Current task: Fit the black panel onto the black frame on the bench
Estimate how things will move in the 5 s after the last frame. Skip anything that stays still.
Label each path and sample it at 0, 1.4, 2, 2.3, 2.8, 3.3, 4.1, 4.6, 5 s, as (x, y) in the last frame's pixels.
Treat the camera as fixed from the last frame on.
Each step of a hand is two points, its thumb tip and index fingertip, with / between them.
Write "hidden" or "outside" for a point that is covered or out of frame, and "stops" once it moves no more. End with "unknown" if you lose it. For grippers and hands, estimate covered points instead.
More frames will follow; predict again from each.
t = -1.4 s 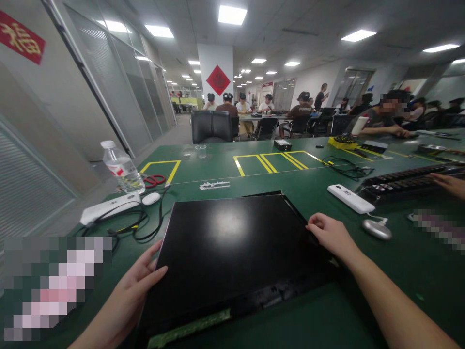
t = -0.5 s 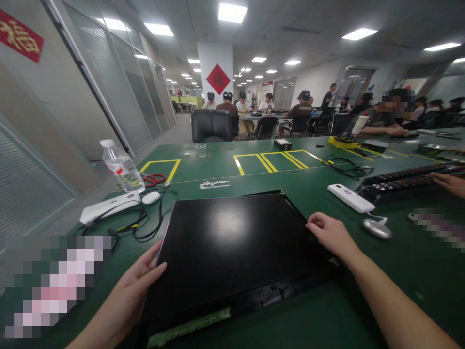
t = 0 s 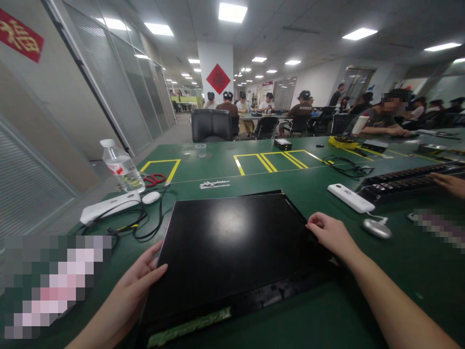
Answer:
left hand: (172, 263)/(168, 239) (174, 264)/(168, 238) (174, 264)/(167, 239) (174, 263)/(169, 237) (172, 262)/(167, 239) (160, 266)/(164, 241) (169, 267)/(171, 252) stops

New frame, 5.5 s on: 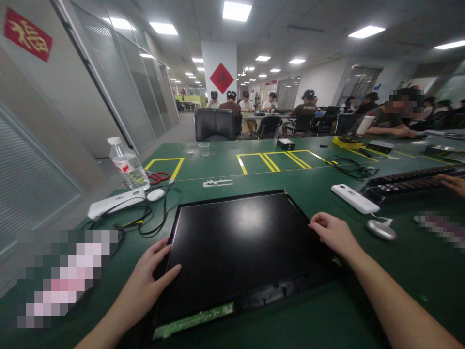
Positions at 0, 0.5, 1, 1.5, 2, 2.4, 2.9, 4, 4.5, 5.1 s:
black flat panel: (241, 246) (240, 248) (233, 248) (229, 248) (229, 249) (229, 248) (233, 247) (237, 247) stops
left hand: (177, 262)/(178, 247) (175, 264)/(177, 248) (160, 291)/(168, 261) (140, 325)/(165, 301) (139, 327)/(166, 310) (141, 326)/(169, 311) (146, 319)/(176, 308) (161, 309)/(186, 303) (163, 307)/(186, 298) (164, 263)/(153, 272)
right hand: (312, 225)/(312, 227) (311, 226)/(310, 229) (300, 230)/(302, 231) (295, 230)/(299, 232) (296, 230)/(298, 232) (297, 229)/(300, 231) (301, 227)/(302, 230) (307, 224)/(308, 227) (308, 224)/(309, 227) (318, 225)/(315, 224)

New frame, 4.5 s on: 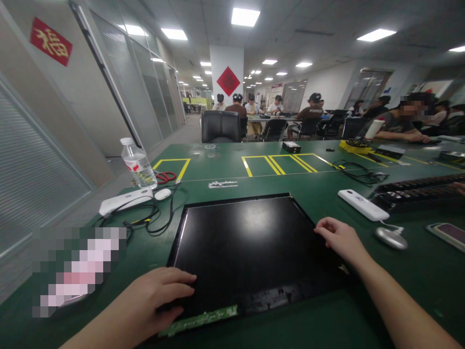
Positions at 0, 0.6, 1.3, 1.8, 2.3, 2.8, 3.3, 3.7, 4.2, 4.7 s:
left hand: (175, 304)/(197, 296) (176, 261)/(165, 269) (174, 259)/(168, 270) (171, 245)/(159, 263) (175, 240)/(167, 243) (180, 248)/(167, 238) (180, 250)/(173, 236) (178, 247)/(177, 240) (179, 249)/(178, 242) (173, 248)/(178, 238)
right hand: (317, 229)/(317, 232) (326, 230)/(324, 229) (324, 234)/(320, 231) stops

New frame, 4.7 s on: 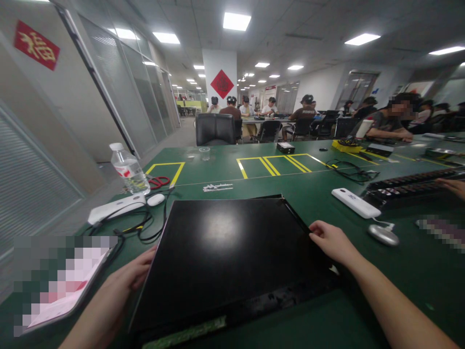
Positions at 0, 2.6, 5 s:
black flat panel: (230, 252) (341, 203) (339, 199)
left hand: (158, 259)/(165, 248) (177, 287)/(189, 272) (176, 297)/(190, 278)
right hand: (312, 235)/(309, 234) (354, 217)/(360, 218) (350, 215)/(358, 213)

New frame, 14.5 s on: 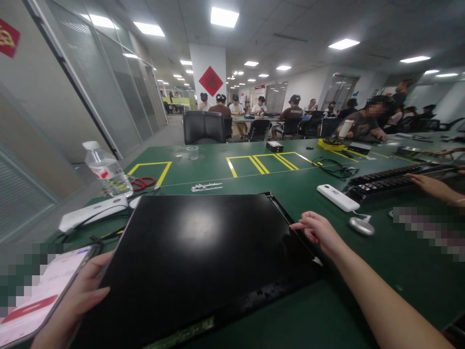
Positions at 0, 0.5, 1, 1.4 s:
black flat panel: (200, 257) (209, 257) (212, 256) (215, 258)
left hand: (116, 283)/(111, 256) (132, 282)/(126, 255) unknown
right hand: (300, 220)/(306, 220) (299, 221)/(306, 221) (295, 225)/(302, 225) (295, 228)/(297, 229)

